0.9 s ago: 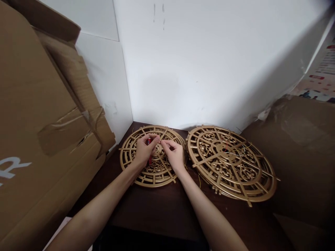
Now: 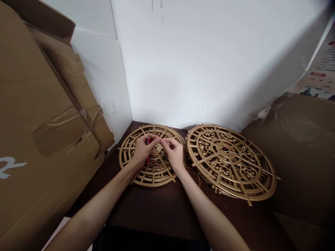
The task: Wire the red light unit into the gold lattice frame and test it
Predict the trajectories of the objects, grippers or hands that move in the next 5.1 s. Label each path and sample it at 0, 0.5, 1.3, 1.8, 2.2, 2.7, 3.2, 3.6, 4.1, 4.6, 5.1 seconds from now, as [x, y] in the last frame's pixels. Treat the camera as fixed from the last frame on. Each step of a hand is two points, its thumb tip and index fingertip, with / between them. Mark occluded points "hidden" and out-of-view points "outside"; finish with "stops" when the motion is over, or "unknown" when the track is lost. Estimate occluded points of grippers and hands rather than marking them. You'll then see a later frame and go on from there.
red cylindrical battery unit: [148, 150] [149, 151] [155, 147] [157, 148] [157, 147] [156, 147] [157, 148] [157, 148] [154, 145] [142, 146] [142, 147]
thin wire leads: [160, 139] [162, 139] [161, 139] [162, 140] [162, 139] [163, 139] [162, 139] [163, 138] [163, 137] [150, 150] [154, 146]
left hand: [161, 138]/[158, 140] [162, 138]/[159, 140] [163, 142]/[159, 137] [164, 142]/[161, 137] [164, 143]/[161, 137] [164, 142]/[160, 138] [164, 142]/[160, 140] [163, 143]/[161, 139] [160, 140]/[155, 137] [146, 131]/[144, 135] [149, 133]/[146, 135]
right hand: [162, 141]/[160, 142] [164, 140]/[163, 141] [164, 140]/[163, 141] [164, 140]/[163, 140] [165, 139]/[163, 140] [165, 139]/[163, 142] [164, 139]/[162, 141] [163, 139]/[162, 142] [172, 137]/[163, 140] [155, 155]/[154, 148] [158, 146]/[154, 148]

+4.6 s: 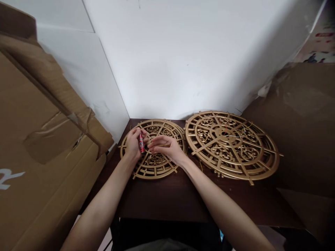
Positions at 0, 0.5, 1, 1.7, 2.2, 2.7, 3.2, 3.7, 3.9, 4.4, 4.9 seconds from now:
red cylindrical battery unit: [141, 142] [141, 143] [144, 143] [145, 144] [145, 143] [145, 143] [145, 143] [145, 145] [144, 143] [132, 137] [128, 138]
thin wire leads: [149, 146] [153, 141] [149, 148] [149, 151] [148, 151] [148, 152] [147, 152] [147, 154] [146, 153] [159, 143] [150, 148]
left hand: [143, 127]/[142, 132] [146, 129]/[143, 131] [146, 128]/[143, 131] [145, 129]/[142, 131] [146, 129]/[142, 131] [147, 130]/[143, 131] [146, 130]/[143, 131] [148, 129]/[144, 131] [147, 129]/[143, 131] [136, 124]/[135, 127] [131, 123]/[132, 126]
right hand: [153, 150]/[152, 143] [156, 141]/[152, 143] [150, 150]/[150, 151] [149, 151]/[151, 153] [148, 153]/[149, 156] [147, 154]/[151, 159] [148, 153]/[152, 157] [146, 155]/[153, 160] [146, 154]/[153, 159] [161, 138]/[161, 131] [149, 147]/[149, 154]

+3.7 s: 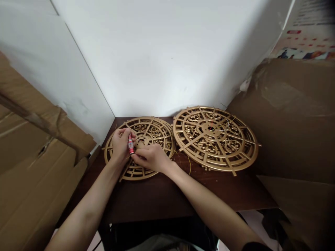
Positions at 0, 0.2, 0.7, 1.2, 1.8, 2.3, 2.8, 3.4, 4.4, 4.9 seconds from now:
red cylindrical battery unit: [131, 144] [130, 143] [115, 137] [110, 139] [126, 132] [128, 134] [122, 135] [121, 135] [124, 137] [125, 141]
thin wire leads: [133, 154] [132, 153] [145, 141] [135, 148] [146, 138] [145, 136] [142, 135] [142, 137] [142, 137] [141, 143]
left hand: [132, 128]/[129, 130] [132, 128]/[128, 130] [119, 123]/[118, 126] [113, 122]/[113, 125] [141, 139]/[138, 137] [139, 137]/[139, 139] [137, 133]/[139, 132] [135, 131]/[136, 128] [134, 133]/[140, 131] [138, 142]/[138, 143]
right hand: [132, 155]/[140, 159] [132, 154]/[140, 159] [147, 136]/[147, 129] [135, 146]/[135, 153] [152, 131]/[151, 129] [153, 133]/[151, 128] [149, 141]/[144, 137] [150, 140]/[148, 141] [144, 144]/[146, 144] [142, 146]/[146, 147]

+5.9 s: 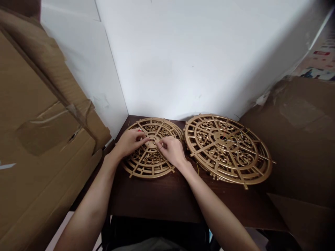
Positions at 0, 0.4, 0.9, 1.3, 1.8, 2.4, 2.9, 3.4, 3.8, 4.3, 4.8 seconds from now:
red cylindrical battery unit: [139, 135] [137, 130] [138, 130] [142, 133] [143, 138] [144, 139] [131, 141] [128, 138] [129, 138] [125, 135] [125, 127]
thin wire leads: [153, 142] [152, 132] [153, 137] [142, 145] [146, 142] [146, 139] [144, 143] [145, 140] [145, 141] [150, 137] [151, 138]
left hand: [150, 138]/[144, 143] [149, 133]/[148, 135] [148, 132]/[147, 135] [154, 134]/[152, 138] [155, 138]/[156, 138] [156, 139]/[157, 140] [141, 123]/[143, 121] [133, 126]/[135, 119] [135, 125]/[135, 120] [133, 125]/[127, 115] [132, 126]/[126, 112]
right hand: [157, 143]/[159, 146] [159, 141]/[157, 134] [161, 140]/[155, 141] [156, 149]/[145, 150] [159, 139]/[156, 138] [162, 135]/[158, 135] [149, 147]/[146, 148] [150, 146]/[147, 148] [151, 145]/[148, 148] [154, 142]/[150, 144] [155, 141]/[150, 142]

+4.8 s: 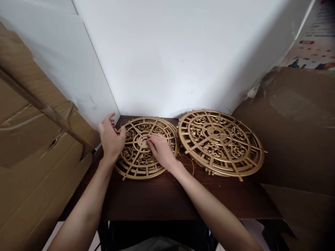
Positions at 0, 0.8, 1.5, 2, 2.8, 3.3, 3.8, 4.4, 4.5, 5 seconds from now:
red cylindrical battery unit: [116, 130] [141, 136] [129, 130] [127, 131] [118, 134] [142, 137] [144, 136] [139, 137] stops
thin wire leads: [144, 139] [145, 141] [149, 135] [150, 136] [152, 135] [152, 133] [151, 133] [147, 138] stops
left hand: [123, 129]/[116, 114] [144, 137]/[148, 137] [136, 135]/[138, 136] [131, 133]/[135, 130] [121, 119]/[123, 110] [150, 140]/[152, 134] [149, 140]/[152, 133] [148, 137]/[148, 131] stops
right hand: [148, 142]/[144, 144] [146, 143]/[143, 145] [153, 137]/[150, 138] [153, 136]/[151, 138] [153, 135]/[152, 135] [156, 135]/[153, 135] [154, 135]/[152, 135] [149, 140]/[148, 140] stops

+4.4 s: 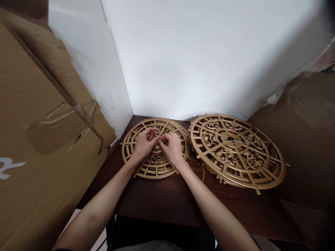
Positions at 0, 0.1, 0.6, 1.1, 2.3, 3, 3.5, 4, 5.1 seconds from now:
thin wire leads: [158, 138] [158, 138] [157, 139] [159, 134] [163, 134] [159, 131] [159, 131] [162, 135] [160, 133]
left hand: [159, 137]/[159, 131] [159, 137]/[159, 131] [158, 136]/[157, 131] [159, 134]/[159, 133] [162, 134]/[162, 132] [159, 131]/[157, 132] [159, 131]/[157, 132] [155, 132]/[151, 128] [161, 134]/[153, 127]
right hand: [160, 141]/[159, 140] [159, 139]/[158, 140] [160, 140]/[159, 142] [161, 136]/[160, 138] [158, 137]/[156, 137] [160, 134]/[158, 134] [162, 133]/[161, 134] [165, 132]/[164, 132] [162, 132]/[162, 133]

